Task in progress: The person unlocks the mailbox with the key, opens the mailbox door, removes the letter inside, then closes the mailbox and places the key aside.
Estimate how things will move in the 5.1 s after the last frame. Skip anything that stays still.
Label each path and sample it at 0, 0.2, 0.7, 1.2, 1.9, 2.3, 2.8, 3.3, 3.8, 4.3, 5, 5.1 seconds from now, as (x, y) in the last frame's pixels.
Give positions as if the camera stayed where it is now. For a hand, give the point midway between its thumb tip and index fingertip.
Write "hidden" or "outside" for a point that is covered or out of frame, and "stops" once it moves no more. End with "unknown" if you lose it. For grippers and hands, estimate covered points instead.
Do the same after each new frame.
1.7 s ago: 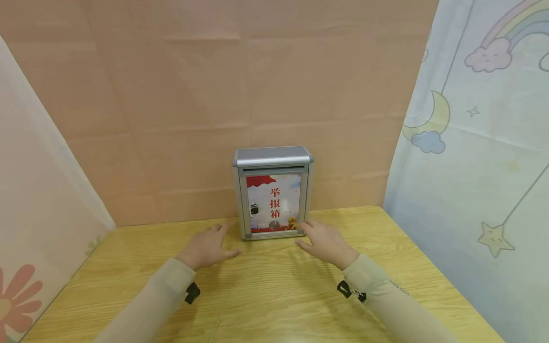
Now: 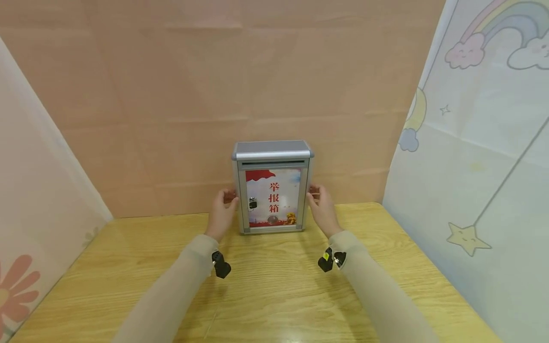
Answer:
mailbox door with red lettering: (273, 195) (273, 195) (273, 195) (273, 195) (273, 195) (273, 195) (273, 195) (273, 195) (276, 197) (275, 199) (296, 212) (300, 213)
black-headed key: (252, 204) (252, 204) (252, 204) (252, 204) (250, 204) (252, 205) (254, 203) (257, 205) (256, 205) (259, 213) (297, 235) (303, 236)
right hand: (313, 190) (313, 190) (313, 190) (291, 191) (253, 207) (254, 208) (256, 210) (257, 212) (256, 212) (262, 220) (303, 240) (309, 240)

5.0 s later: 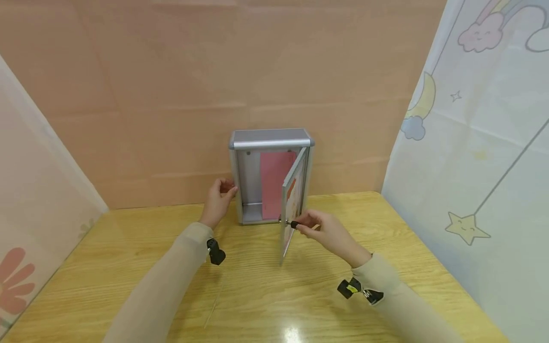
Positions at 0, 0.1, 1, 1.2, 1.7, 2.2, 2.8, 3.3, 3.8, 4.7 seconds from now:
mailbox door with red lettering: (293, 201) (296, 202) (308, 203) (308, 203) (313, 204) (323, 202) (326, 201) stops
black-headed key: (293, 224) (299, 225) (317, 226) (317, 225) (329, 225) hidden hidden hidden hidden hidden
left hand: (237, 186) (237, 186) (237, 187) (237, 187) (237, 187) (238, 186) (238, 187) (227, 173) (264, 181) (269, 188)
right hand: (300, 229) (305, 230) (325, 227) (325, 227) (333, 226) (346, 220) (350, 217) stops

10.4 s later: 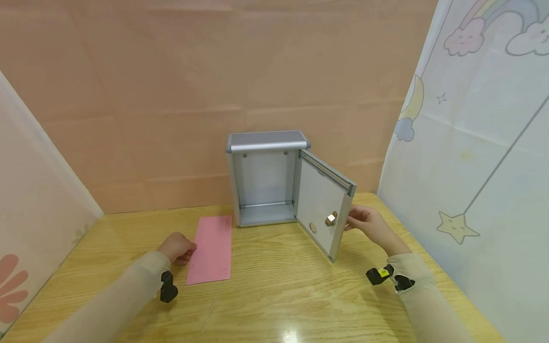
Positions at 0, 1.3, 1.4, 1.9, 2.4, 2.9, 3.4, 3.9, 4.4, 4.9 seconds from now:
mailbox door with red lettering: (323, 203) (330, 206) (330, 206) (329, 205) (324, 203) (324, 203) (312, 204) (289, 202) (277, 197) (272, 192)
black-headed key: hidden hidden hidden hidden hidden hidden (328, 225) (285, 227) (261, 212) (252, 201)
pink envelope: (212, 248) (224, 251) stops
left hand: (194, 253) (237, 197) stops
right hand: (347, 217) (352, 221) (353, 221) (352, 220) (347, 218) (347, 218) (331, 226) (291, 230) (265, 218) (255, 206)

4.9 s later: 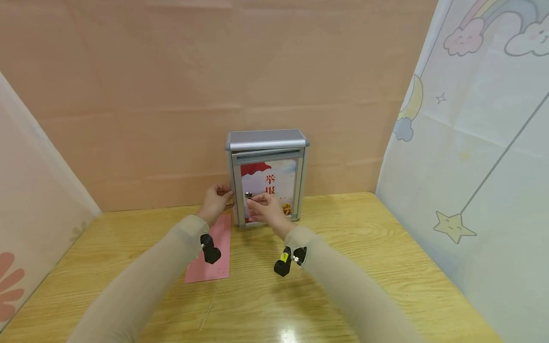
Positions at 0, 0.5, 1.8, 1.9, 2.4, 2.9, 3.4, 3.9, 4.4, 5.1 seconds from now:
black-headed key: (249, 196) (247, 195) (247, 194) (247, 194) (247, 194) (247, 194) (247, 194) (247, 195) (248, 194) (252, 220)
right hand: (251, 202) (252, 195) (248, 198) (248, 198) (247, 199) (248, 200) (248, 198) (248, 199) (249, 199) (259, 224)

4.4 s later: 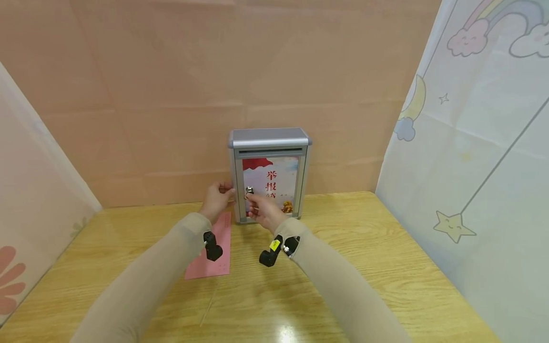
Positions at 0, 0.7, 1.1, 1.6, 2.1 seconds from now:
black-headed key: (250, 192) (254, 218) (269, 236) stops
right hand: (251, 197) (260, 222) (274, 239) (277, 244) (276, 244)

